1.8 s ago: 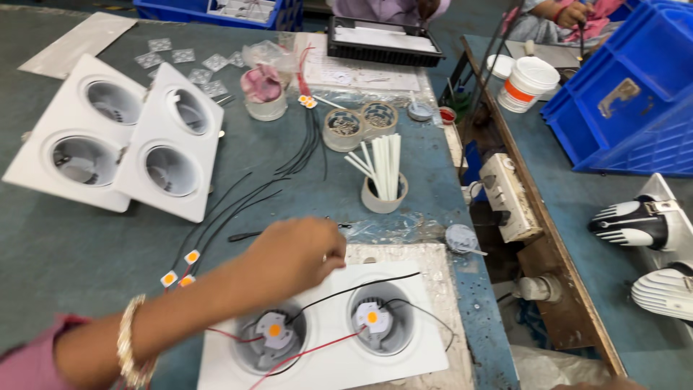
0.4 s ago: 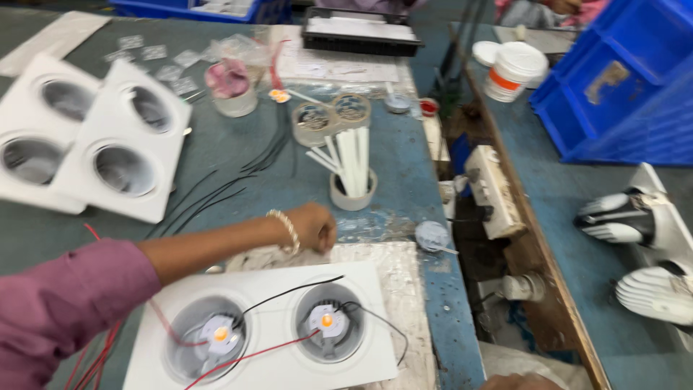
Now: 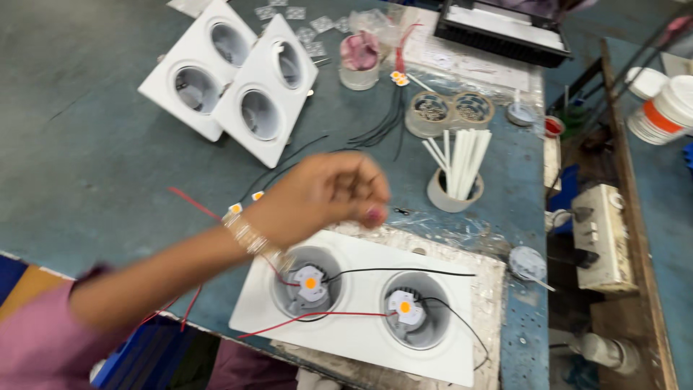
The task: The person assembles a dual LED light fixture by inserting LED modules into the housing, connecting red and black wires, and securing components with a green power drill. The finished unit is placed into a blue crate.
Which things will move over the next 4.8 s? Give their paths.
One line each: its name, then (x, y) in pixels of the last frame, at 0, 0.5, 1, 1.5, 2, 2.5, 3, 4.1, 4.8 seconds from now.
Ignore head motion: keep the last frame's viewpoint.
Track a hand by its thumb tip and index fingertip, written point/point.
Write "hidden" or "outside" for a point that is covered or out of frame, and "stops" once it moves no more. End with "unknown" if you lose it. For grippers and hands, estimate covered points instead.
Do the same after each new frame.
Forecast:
green electric screwdriver: hidden hidden (426, 360) (454, 354) (452, 358) (393, 334) (361, 302) (269, 283) (267, 247)
left hand: (374, 215)/(375, 204) (281, 279)/(283, 274) (279, 281)/(285, 280) (288, 289)/(296, 285) (278, 304)/(287, 271) (320, 349)/(300, 295) (319, 354)/(296, 296) (313, 350)/(285, 310) (315, 345)/(296, 297)

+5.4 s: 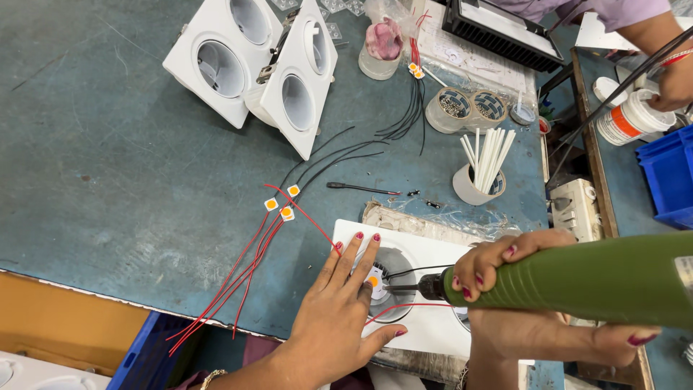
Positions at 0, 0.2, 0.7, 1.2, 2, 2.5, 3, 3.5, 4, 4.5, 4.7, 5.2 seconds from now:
white dual LED fixture with red and black wires: (427, 295) (427, 295) (427, 295) (427, 295) (420, 286) (415, 299) (391, 279) (390, 309) (419, 313) (317, 243) (312, 257) (308, 249)
green electric screwdriver: (563, 282) (556, 279) (560, 271) outside outside stops
left hand: (403, 334)/(363, 289) (404, 334)/(361, 289) (406, 328)/(366, 288) (372, 307)/(370, 296) (381, 359)/(396, 335) (365, 301)/(398, 288) (345, 274)/(364, 266) (361, 270)/(377, 270) (417, 261)/(408, 263) (317, 193)/(311, 216) (312, 205)/(306, 221) (298, 204)/(297, 208)
right hand: (633, 355)/(507, 274) (622, 352)/(503, 271) (573, 345)/(473, 258) outside (514, 304)/(499, 290) (488, 335)/(488, 312) (481, 317)/(454, 297) (455, 249)/(428, 242) (418, 258)/(418, 238) (357, 307)/(361, 269) (351, 304)/(353, 272) (295, 305)/(295, 277)

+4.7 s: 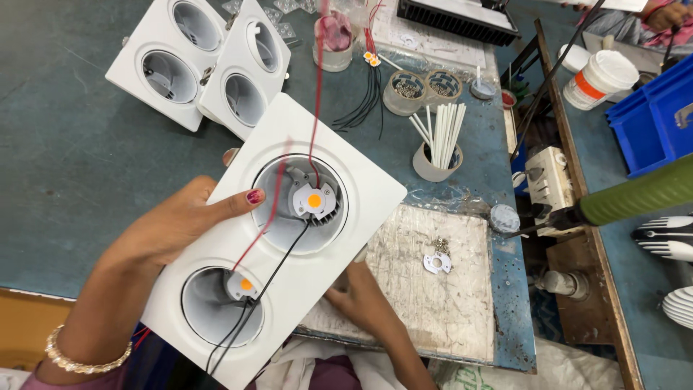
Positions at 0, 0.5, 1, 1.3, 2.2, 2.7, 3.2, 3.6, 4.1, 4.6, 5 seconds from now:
white dual LED fixture with red and black wires: (265, 249) (266, 243) (213, 242) (252, 273) (269, 274) (305, 277) (359, 287) (354, 295) (355, 285) stops
clear tape roll: (336, 270) (330, 269) (324, 267) (403, 287) (400, 285) (398, 293) hidden hidden hidden hidden hidden
left hand: (252, 198)/(258, 216) (242, 199)/(250, 205) (167, 199)/(189, 190) (232, 227)/(235, 232) (268, 227)/(261, 250) (318, 235)/(293, 255) (398, 255)/(371, 250) (403, 257)/(373, 251) (397, 260)/(369, 250) (418, 262)/(410, 262) (427, 252)/(428, 239)
right hand: (318, 293)/(320, 263) (266, 299)/(265, 273) (314, 299)/(327, 278) (393, 324)/(406, 303) (420, 288)/(421, 281) (419, 291)/(422, 273) (450, 311)/(448, 292) (421, 340)/(424, 316) (486, 295)/(472, 283) (435, 285)/(471, 236) (411, 270)/(413, 209)

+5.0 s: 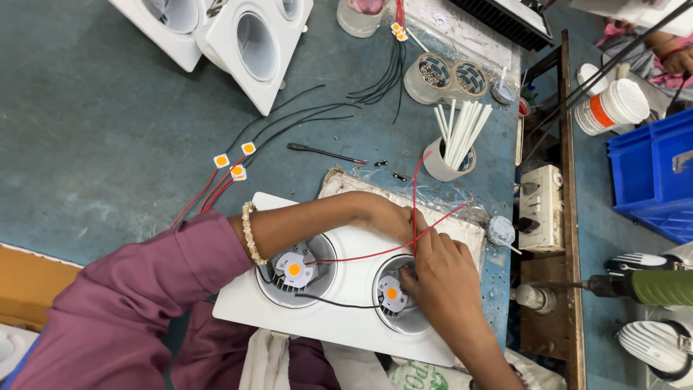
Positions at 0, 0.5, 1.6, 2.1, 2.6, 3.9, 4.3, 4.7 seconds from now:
white dual LED fixture with red and black wires: (349, 282) (362, 280) (365, 281) (370, 282) (374, 281) (358, 275) stops
left hand: (419, 253)/(418, 237) (430, 260)/(421, 251) (433, 259)/(411, 254) (435, 259)/(423, 240) (441, 254)/(420, 241) (414, 171)/(414, 171) (442, 134)/(442, 127) (439, 174)/(422, 181)
right hand: (403, 271)/(418, 209) (441, 253)/(435, 221) (414, 292)/(420, 287) (416, 286)/(424, 284) (417, 283)/(425, 279) (433, 268)/(431, 260) (398, 307)/(392, 284) (374, 310)/(373, 291)

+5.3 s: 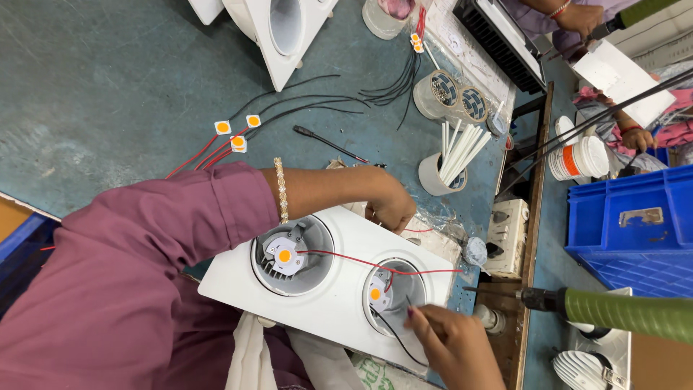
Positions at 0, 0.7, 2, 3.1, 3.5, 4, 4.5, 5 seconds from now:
left hand: (382, 228)/(384, 243) (389, 237)/(390, 243) (393, 247)/(402, 256) (431, 237)/(428, 221) (377, 288)/(394, 270) (380, 292)/(393, 269) (385, 280)/(400, 270) (381, 277)/(396, 274)
right hand: (412, 314)/(412, 317) (393, 284)/(405, 291) (393, 280)/(400, 282) (416, 262)/(422, 250) stops

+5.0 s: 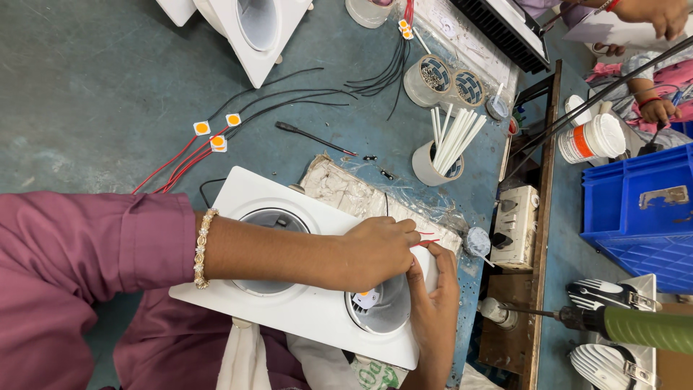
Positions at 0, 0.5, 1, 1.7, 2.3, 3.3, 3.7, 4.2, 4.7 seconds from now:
thin white sleeve tube: hidden hidden hidden hidden hidden hidden hidden (493, 139) (530, 138)
left hand: (376, 273)/(391, 269) (367, 276)/(383, 265) (358, 284)/(379, 266) (362, 285)/(383, 261) (365, 288)/(384, 282) (422, 224)/(409, 226) (423, 209)/(423, 219) (435, 181)/(423, 197) (440, 179)/(441, 188)
right hand: (407, 259)/(419, 244) (399, 304)/(386, 282) (402, 310)/(381, 282) (406, 309)/(383, 281) (410, 312)/(387, 282) (452, 266)/(434, 269) (469, 142)/(467, 141) (497, 129)/(489, 129) (537, 132)/(525, 136)

